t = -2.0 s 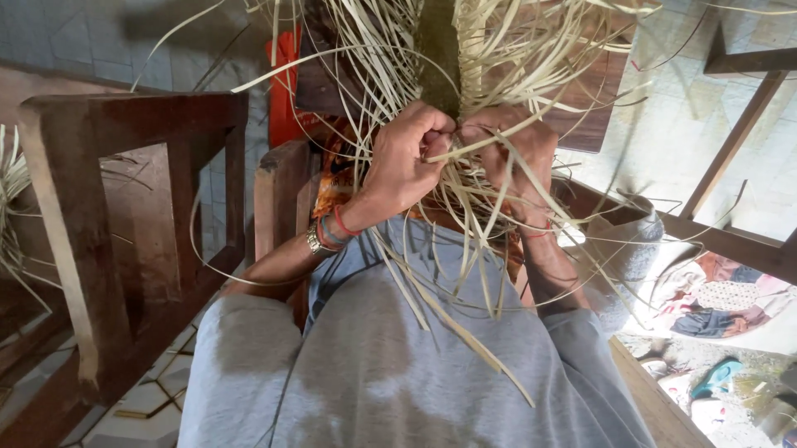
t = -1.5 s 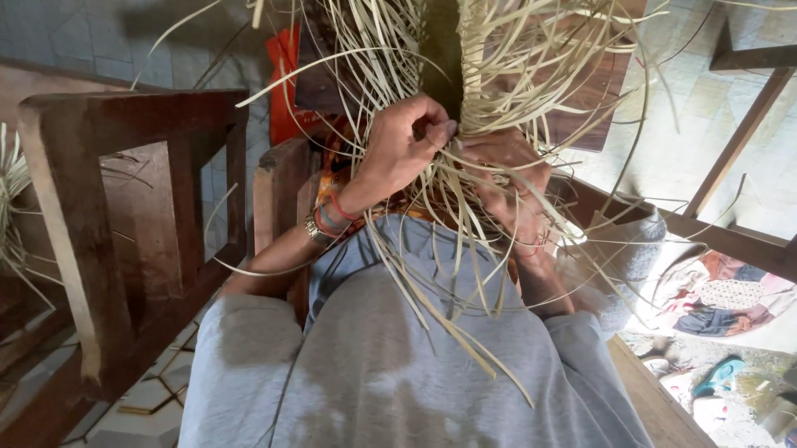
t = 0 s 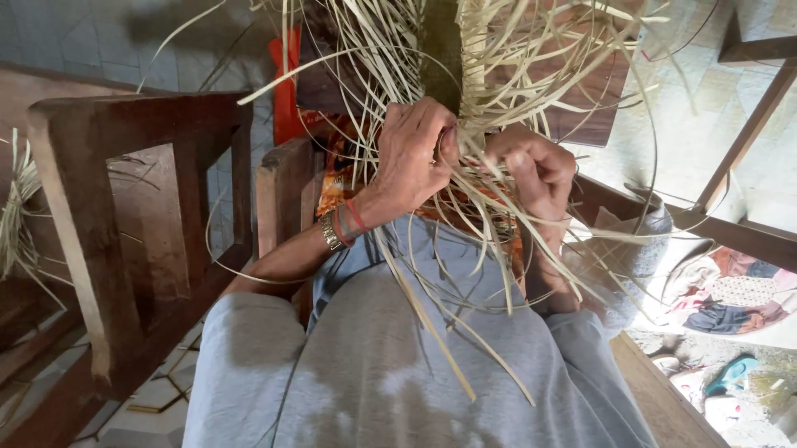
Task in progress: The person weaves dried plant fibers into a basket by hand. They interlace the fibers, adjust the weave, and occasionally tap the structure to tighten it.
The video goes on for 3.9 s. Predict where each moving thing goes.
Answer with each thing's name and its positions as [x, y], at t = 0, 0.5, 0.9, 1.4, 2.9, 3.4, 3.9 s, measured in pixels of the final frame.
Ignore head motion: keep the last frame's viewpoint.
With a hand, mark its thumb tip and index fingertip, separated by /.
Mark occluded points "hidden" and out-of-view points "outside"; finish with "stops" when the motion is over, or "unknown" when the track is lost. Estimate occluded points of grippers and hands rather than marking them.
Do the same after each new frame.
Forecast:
left hand: [452, 131]/[451, 132] [457, 136]/[456, 133] [457, 134]/[457, 141] [443, 143]/[449, 143] [407, 83]/[412, 90] outside outside
right hand: [512, 153]/[490, 164] [465, 153]/[474, 151] [481, 138]/[468, 135] [483, 152]/[474, 156] [464, 149]/[465, 144] [478, 140]/[467, 154] [474, 146]/[478, 152]

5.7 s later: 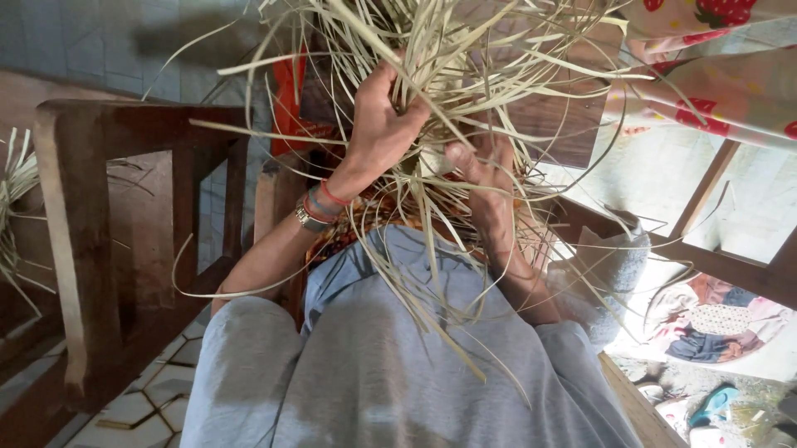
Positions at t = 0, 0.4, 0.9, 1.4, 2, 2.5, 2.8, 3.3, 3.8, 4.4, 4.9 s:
partly woven basket with loose fibers: [436, 109] [433, 104] [438, 97] [458, 106] [456, 106] [465, 102] [458, 89] [419, 90] [401, 72] [396, 76] [412, 86]
left hand: [423, 96]/[426, 69] [429, 103]/[424, 92] [415, 65]/[407, 58] outside [425, 53]/[430, 31] [474, 59]/[458, 86] [445, 41]/[440, 71] [379, 51]/[398, 34] [364, 58]/[387, 25] [356, 80]/[373, 30] [367, 49]/[387, 40]
right hand: [450, 148]/[476, 104] [477, 144]/[493, 102] [529, 41]/[501, 18] [563, 103]/[555, 84] [534, 118]/[531, 106] [535, 153]/[504, 116] [566, 148]/[516, 137] [589, 45]/[573, 63] [426, 83]/outside [400, 94]/[433, 4] [489, 66]/[482, 58]

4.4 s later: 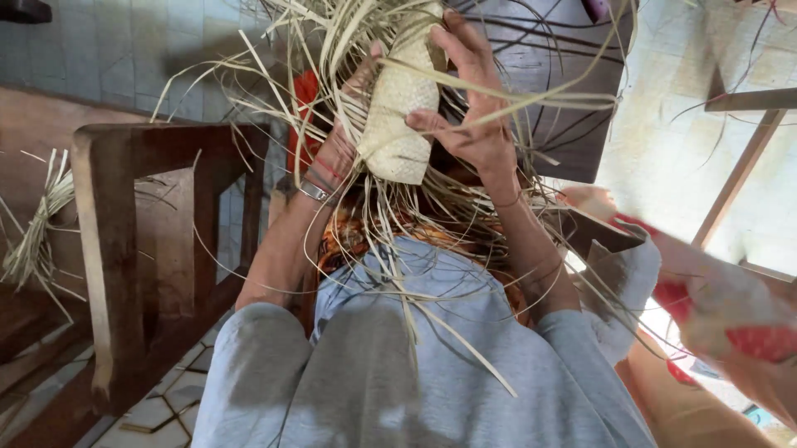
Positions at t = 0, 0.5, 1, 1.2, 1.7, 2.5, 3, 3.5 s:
partly woven basket with loose fibers: [403, 97] [420, 104] [413, 113] [415, 114] [414, 111] [409, 108] [413, 99] [406, 100]
left hand: [366, 100]/[382, 53] [377, 70]/[396, 61] [403, 94]/[431, 85] [379, 123]/[401, 78] [388, 119]/[395, 65] [405, 123]/[395, 68] [392, 74]/[422, 65] [399, 101]/[399, 67]
right hand: [406, 116]/[436, 32] [491, 89]/[485, 80] [437, 134]/[433, 139] [431, 138]/[433, 129] [434, 110]/[456, 64] [422, 198]/[409, 152] [442, 109]/[431, 92] [431, 186]/[416, 157]

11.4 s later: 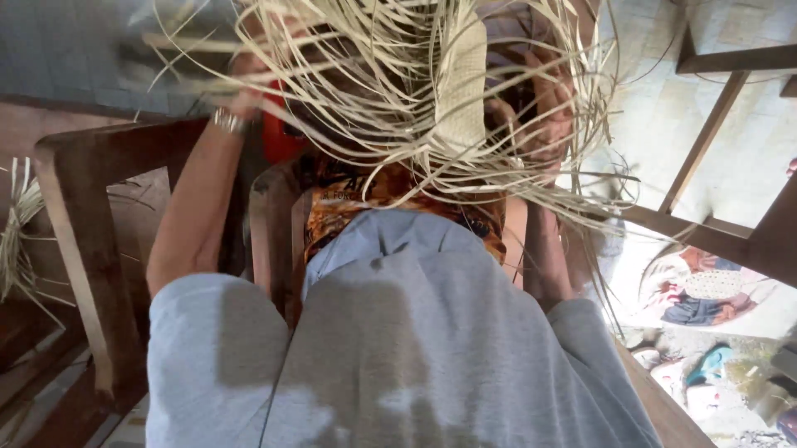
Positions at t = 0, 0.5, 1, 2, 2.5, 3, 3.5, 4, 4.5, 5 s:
partly woven basket with loose fibers: [458, 85] [458, 99] [470, 85] [449, 105] [449, 107] [464, 103] [461, 110] [467, 112] [463, 113] [467, 122]
left hand: [243, 40]/[275, 23] [393, 225]/[354, 118] [404, 99]/[414, 99] [330, 75]/[302, 57] [210, 13]/outside [470, 81]/[453, 26] [473, 79]/[480, 37] [483, 92]/[471, 101] [457, 139]/[476, 100] [492, 119]/[455, 89]
right hand: [493, 96]/[532, 62] [503, 137]/[519, 108] [520, 267]/[502, 232] [441, 146]/[432, 124] [441, 160]/[448, 131] [476, 186]/[485, 156] [498, 259]/[464, 241] [507, 92]/[503, 77] [486, 146]/[503, 122] [475, 166]/[491, 142]

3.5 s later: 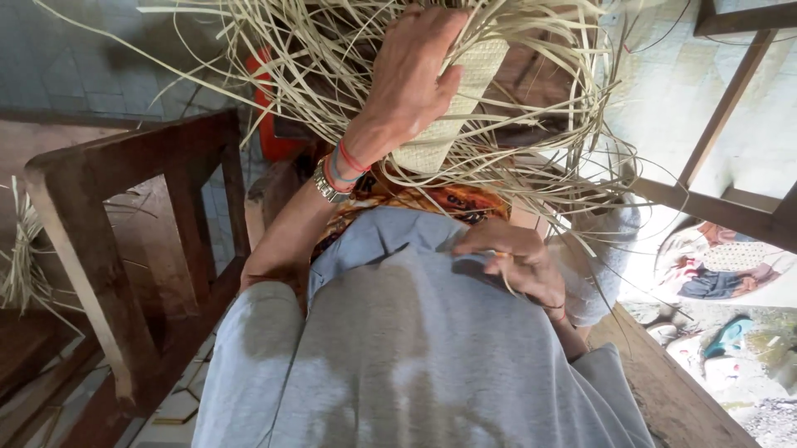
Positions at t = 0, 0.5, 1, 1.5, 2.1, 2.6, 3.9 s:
partly woven basket with loose fibers: [448, 100] [452, 105] [448, 106] [453, 117] [458, 124] [456, 127] [464, 136]
left hand: [459, 65]/[463, 17] [470, 80]/[457, 91] [445, 133]/[462, 90] [479, 113]/[439, 79] [446, 101]/[452, 94] [467, 107]/[452, 103] [469, 118]/[470, 111]
right hand: [490, 266]/[456, 245] [492, 85]/[487, 67] [474, 142]/[492, 114] [463, 165]/[479, 138] [451, 218]/[457, 175] [488, 172]/[492, 148] [498, 168]/[503, 131]

